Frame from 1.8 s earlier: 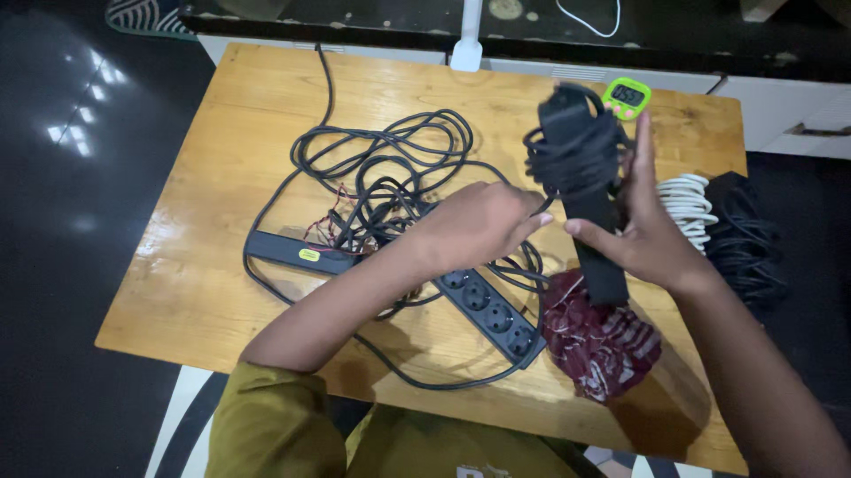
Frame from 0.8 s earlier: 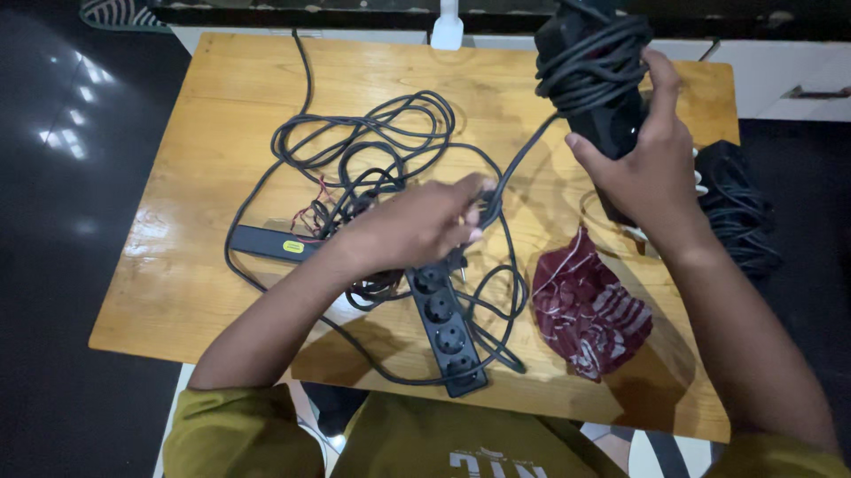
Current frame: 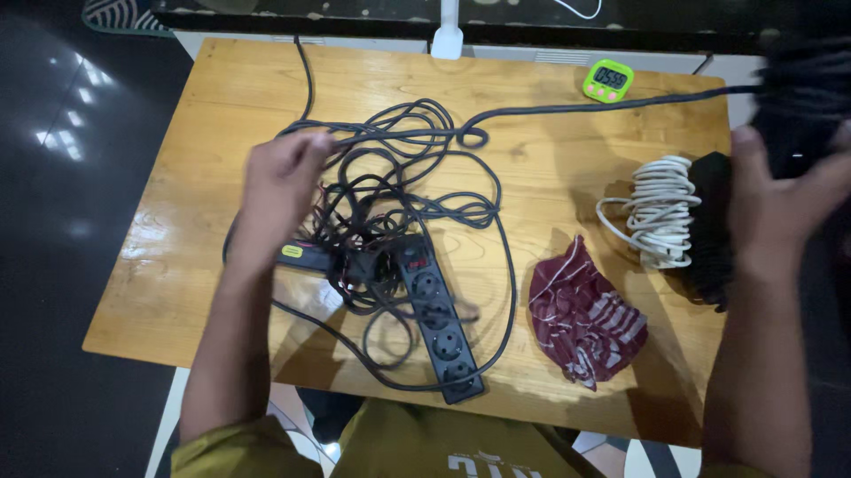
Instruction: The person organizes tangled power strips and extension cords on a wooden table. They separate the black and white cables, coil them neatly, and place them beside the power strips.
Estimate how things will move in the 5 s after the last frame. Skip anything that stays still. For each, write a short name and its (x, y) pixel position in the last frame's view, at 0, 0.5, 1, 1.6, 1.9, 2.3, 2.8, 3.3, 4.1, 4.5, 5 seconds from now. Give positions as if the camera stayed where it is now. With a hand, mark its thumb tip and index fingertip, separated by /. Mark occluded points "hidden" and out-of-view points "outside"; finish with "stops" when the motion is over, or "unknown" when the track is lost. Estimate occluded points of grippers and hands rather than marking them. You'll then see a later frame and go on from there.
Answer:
black power strip wrapped in its cord: (798, 113) (755, 119) (672, 111) (568, 94) (472, 210) (494, 218) (716, 57) (499, 202) (496, 201) (485, 218) (543, 108)
left hand: (330, 142)/(334, 153) (304, 151)/(299, 142) (513, 214)/(503, 201) (510, 294)/(494, 275) (563, 145)/(511, 112) (525, 100)/(477, 109) (511, 213)/(497, 213) (506, 184)/(500, 170) (468, 145)/(435, 106) (505, 145)/(478, 101) (487, 165)/(471, 176)
right hand: (741, 150)/outside (700, 173)/(819, 117) (623, 167)/(748, 75) (562, 146)/(605, 55) (503, 248)/(496, 180) (507, 271)/(534, 172) (693, 71)/(806, 5) (500, 211)/(514, 149) (526, 240)/(509, 160) (514, 249)/(488, 180) (523, 163)/(562, 75)

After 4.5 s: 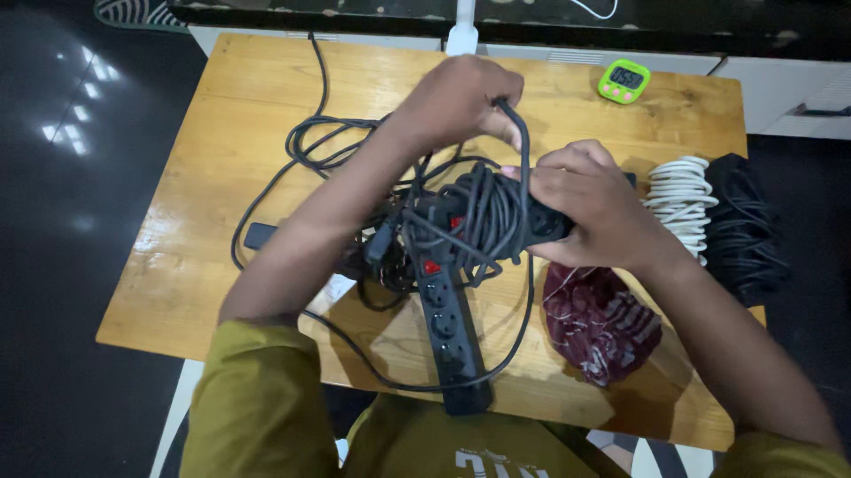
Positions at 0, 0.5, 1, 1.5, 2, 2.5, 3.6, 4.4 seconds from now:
black power strip wrapped in its cord: (499, 215) (561, 109) (563, 46) (541, 100) (592, 60) (559, 79) (546, 187) (586, 200)
left hand: (520, 146)/(494, 102) (500, 166)/(484, 176) (448, 71)/(419, 19) (489, 138)/(497, 58) (338, 161)/(343, 143) (522, 142)/(530, 92) (516, 154)/(518, 152) (501, 147)/(504, 126)
right hand: (526, 246)/(504, 178) (539, 162)/(580, 78) (562, 91)/(606, 5) (550, 147)/(575, 41) (568, 108)/(631, 8) (547, 129)/(602, 18) (533, 211)/(542, 140) (548, 250)/(623, 169)

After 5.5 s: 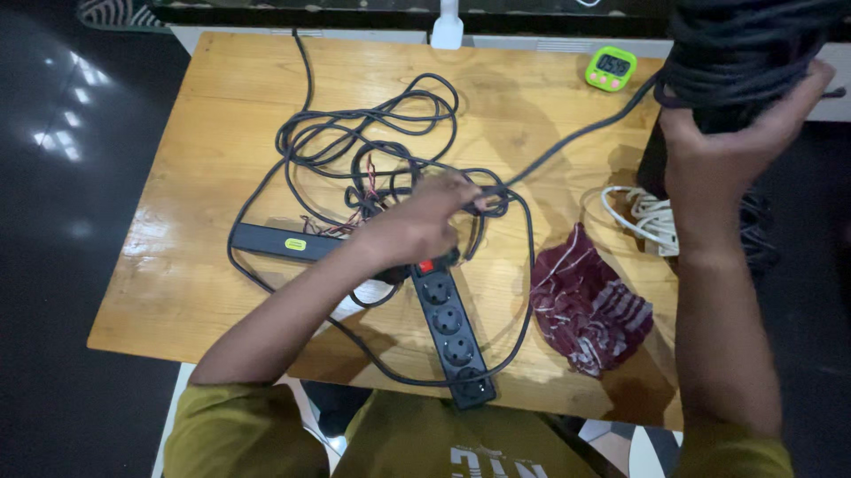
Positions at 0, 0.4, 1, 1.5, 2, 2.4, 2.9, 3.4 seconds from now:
black power strip wrapped in its cord: (729, 73) (778, 89) (773, 96) (769, 101) (522, 113) (491, 108) (508, 98) (509, 105)
left hand: (451, 232)/(485, 198) (388, 184)/(410, 134) (177, 187)/(194, 182) (235, 230)/(250, 218) (501, 189)/(498, 111) (485, 165)/(503, 135) (499, 153)/(505, 168) (517, 194)/(507, 197)
right hand: (678, 99)/(781, 56) (733, 104)/(796, 73) (790, 150)/(818, 134) (705, 150)/(782, 122) (503, 158)/(569, 105) (488, 166)/(518, 95) (498, 167)/(549, 78) (506, 185)/(552, 104)

